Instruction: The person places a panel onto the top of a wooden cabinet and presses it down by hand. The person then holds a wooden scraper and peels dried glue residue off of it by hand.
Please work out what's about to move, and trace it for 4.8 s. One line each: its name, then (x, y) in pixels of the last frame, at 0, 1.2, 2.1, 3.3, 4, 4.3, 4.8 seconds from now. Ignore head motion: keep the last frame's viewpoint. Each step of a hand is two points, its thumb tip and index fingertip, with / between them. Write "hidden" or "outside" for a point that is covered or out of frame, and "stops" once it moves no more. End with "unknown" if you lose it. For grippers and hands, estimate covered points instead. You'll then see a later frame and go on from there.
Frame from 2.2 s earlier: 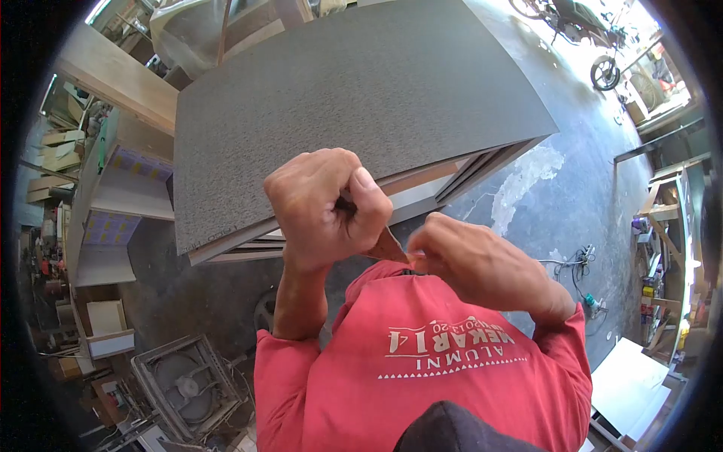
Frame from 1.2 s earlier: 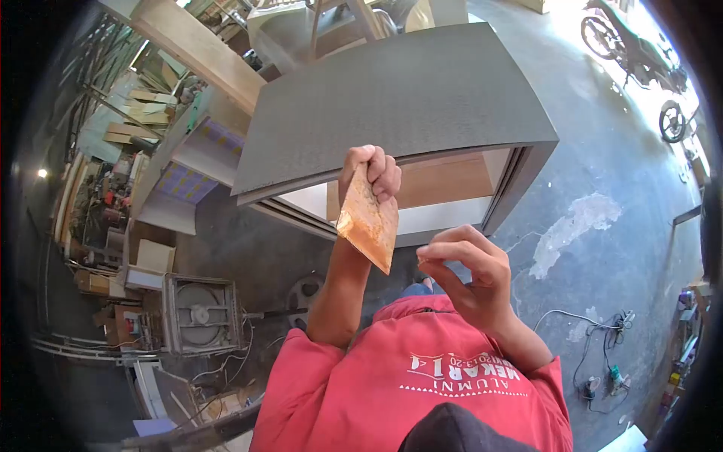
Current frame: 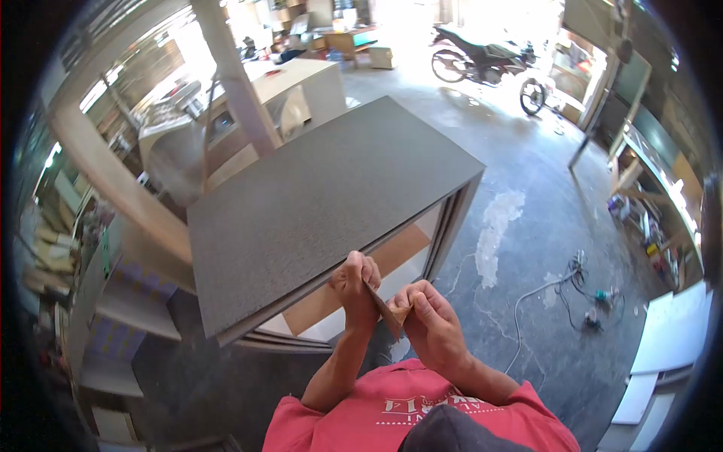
wooden glue scraper: (386, 310) (366, 312) (386, 323) (386, 275) (380, 274) (392, 273) (394, 285)
left hand: (356, 251)/(361, 278) (340, 264)/(347, 295) (371, 270)/(373, 294) (387, 285)/(404, 262) (384, 305)/(386, 248) (391, 312)/(412, 275) (408, 305)/(383, 245)
right hand: (419, 293)/(411, 301) (404, 316)/(395, 326) (404, 347)/(401, 346) (455, 247)/(442, 254) (401, 308)/(394, 297) (392, 311)/(404, 297) (396, 300)/(396, 289)

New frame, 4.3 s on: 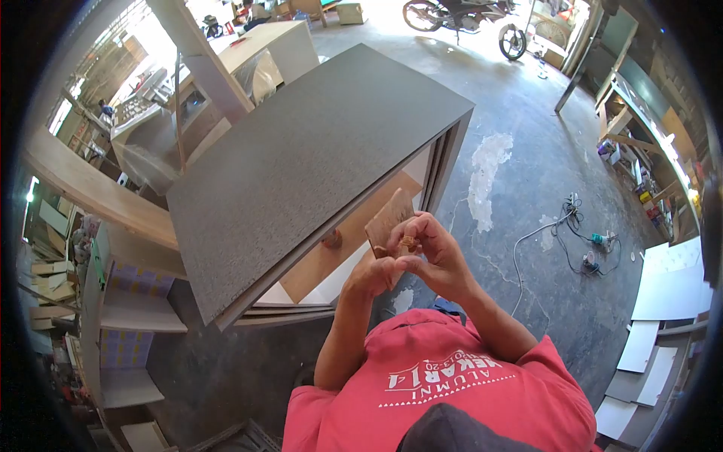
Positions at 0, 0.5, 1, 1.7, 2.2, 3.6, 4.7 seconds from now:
wooden glue scraper: (390, 221) (393, 234) (371, 232) (383, 218) (406, 208) (405, 224) (403, 232)
left hand: (394, 265)/(410, 222) (413, 254)/(376, 192) (366, 249)/(334, 210) (366, 229)/(342, 194) (398, 219)/(397, 211) (401, 241)/(401, 233) (393, 243)/(392, 224)
right hand: (396, 264)/(406, 246) (398, 251)/(397, 239) (389, 280)/(390, 252) (397, 260)/(397, 250) (427, 239)/(435, 239) (419, 253)/(420, 239) (432, 256)/(432, 250)

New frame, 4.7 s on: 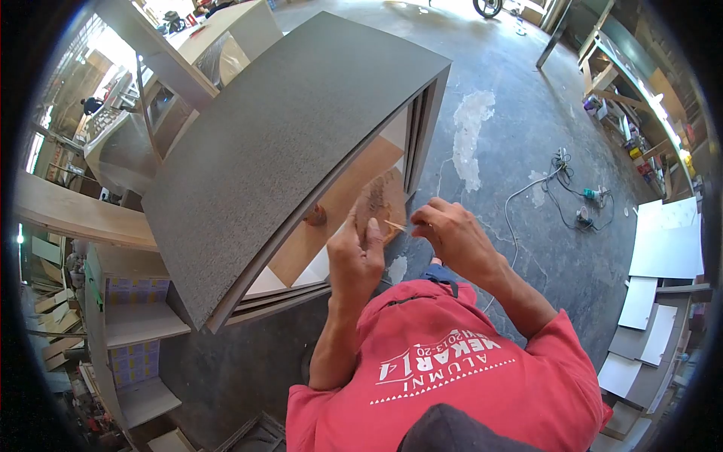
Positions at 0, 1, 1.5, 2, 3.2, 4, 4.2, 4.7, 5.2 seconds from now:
wooden glue scraper: (382, 207) (370, 204) (359, 203) (365, 194) (374, 211) (377, 212) (373, 212) (358, 211) (376, 218)
left hand: (372, 221)/(368, 200) (362, 217)/(361, 205) (345, 211)/(348, 203) (350, 209)/(351, 197) (364, 224)/(358, 207) (369, 227)/(362, 211) (365, 227)/(359, 211) (342, 222)/(342, 211) (363, 232)/(360, 216)
right hand: (418, 230)/(416, 222) (386, 253)/(383, 242) (383, 256)/(384, 247) (410, 206)/(410, 206) (408, 231)/(412, 230) (403, 236)/(408, 230) (398, 248)/(397, 241) (403, 238)/(409, 221) (413, 243)/(410, 236)

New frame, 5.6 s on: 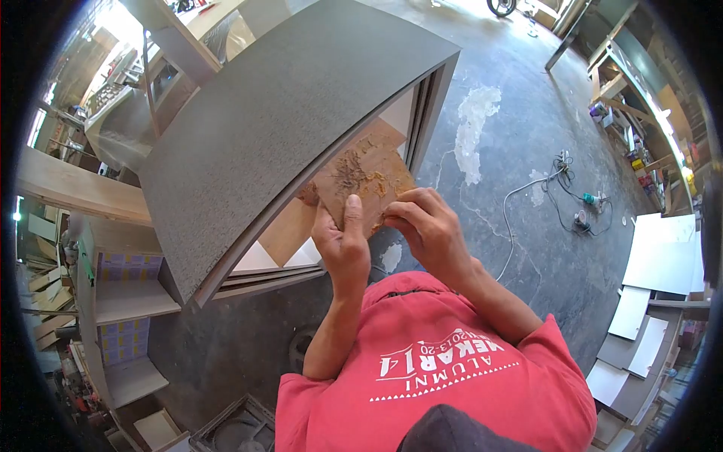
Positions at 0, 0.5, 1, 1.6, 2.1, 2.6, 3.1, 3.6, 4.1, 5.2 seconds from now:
wooden glue scraper: (363, 184) (377, 181) (362, 177) (368, 173) (346, 169) (345, 173) (366, 171) (347, 181) (363, 189) (342, 191)
left hand: (349, 196)/(349, 183) (364, 198)/(361, 184) (345, 190)/(349, 178) (354, 187)/(353, 176) (330, 180)/(330, 168) (328, 185)/(329, 175) (351, 193)/(353, 182) (335, 195)/(338, 182) (337, 186)/(343, 171) (364, 204)/(337, 157)
right hand: (392, 222)/(394, 214) (402, 226)/(407, 219) (386, 225)/(385, 213) (386, 225)/(389, 219) (387, 202)/(389, 193) (386, 223)/(390, 217) (376, 216)/(377, 208) (390, 195)/(392, 185) (393, 223)/(394, 217) (387, 231)/(390, 222)

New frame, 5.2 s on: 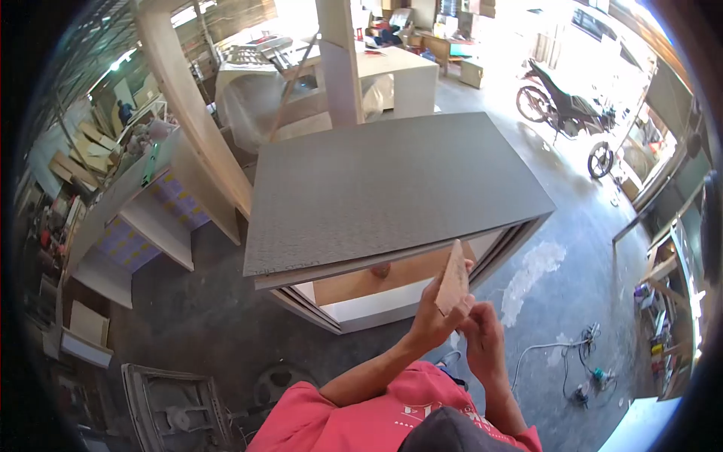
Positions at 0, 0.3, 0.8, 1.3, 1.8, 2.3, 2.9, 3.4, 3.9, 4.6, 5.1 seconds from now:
wooden glue scraper: (453, 280) (441, 278) (434, 261) (447, 274) (438, 279) (440, 278) (443, 278) (433, 269) (436, 273) (443, 283) (466, 281)
left hand: (464, 296)/(460, 256) (458, 294)/(440, 231) (443, 277)/(443, 233) (465, 295)/(448, 237) (439, 278)/(437, 224) (441, 290)/(449, 232) (448, 291)/(459, 239) (434, 280)/(437, 215) (436, 282)/(444, 219) (443, 290)/(452, 233) (470, 300)/(466, 242)
right hand: (462, 322)/(468, 317) (448, 329)/(452, 323) (457, 293)/(457, 288) (452, 320)/(457, 311) (439, 338)/(445, 329) (450, 311)/(448, 311) (440, 328)/(445, 318) (438, 333)/(436, 325) (453, 320)/(456, 317) (472, 318)/(466, 326) (466, 316)/(471, 313)

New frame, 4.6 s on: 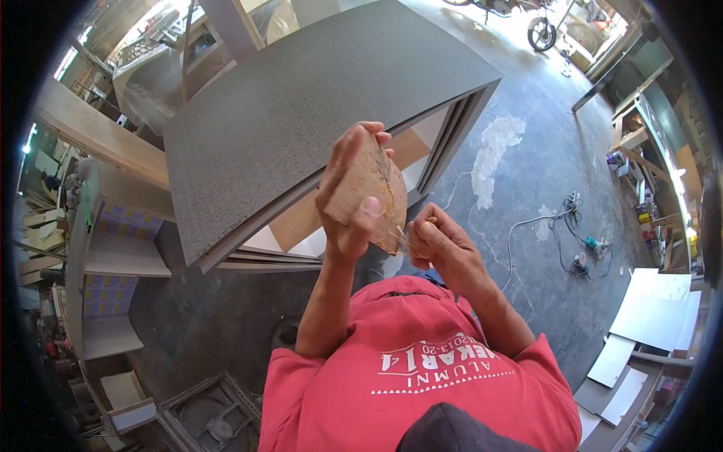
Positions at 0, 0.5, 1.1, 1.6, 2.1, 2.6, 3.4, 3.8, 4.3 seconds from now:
wooden glue scraper: (368, 192) (393, 181) (306, 158) (310, 160) (316, 160) (309, 149) (345, 169) (385, 171) (384, 158)
left hand: (372, 201)/(358, 124) (411, 204)/(371, 128) (340, 162)/(337, 141) (331, 168)/(321, 142) (340, 172)/(334, 148) (337, 157)/(332, 139) (371, 186)/(361, 149) (358, 213)/(367, 162) (383, 178)/(372, 162)
right hand: (426, 224)/(423, 235) (420, 221)/(426, 216) (393, 259)/(390, 254) (381, 201)/(372, 185) (375, 208)/(373, 203) (366, 286)/(360, 278) (380, 220)/(381, 202) (422, 219)/(429, 213) (401, 232)/(411, 222)

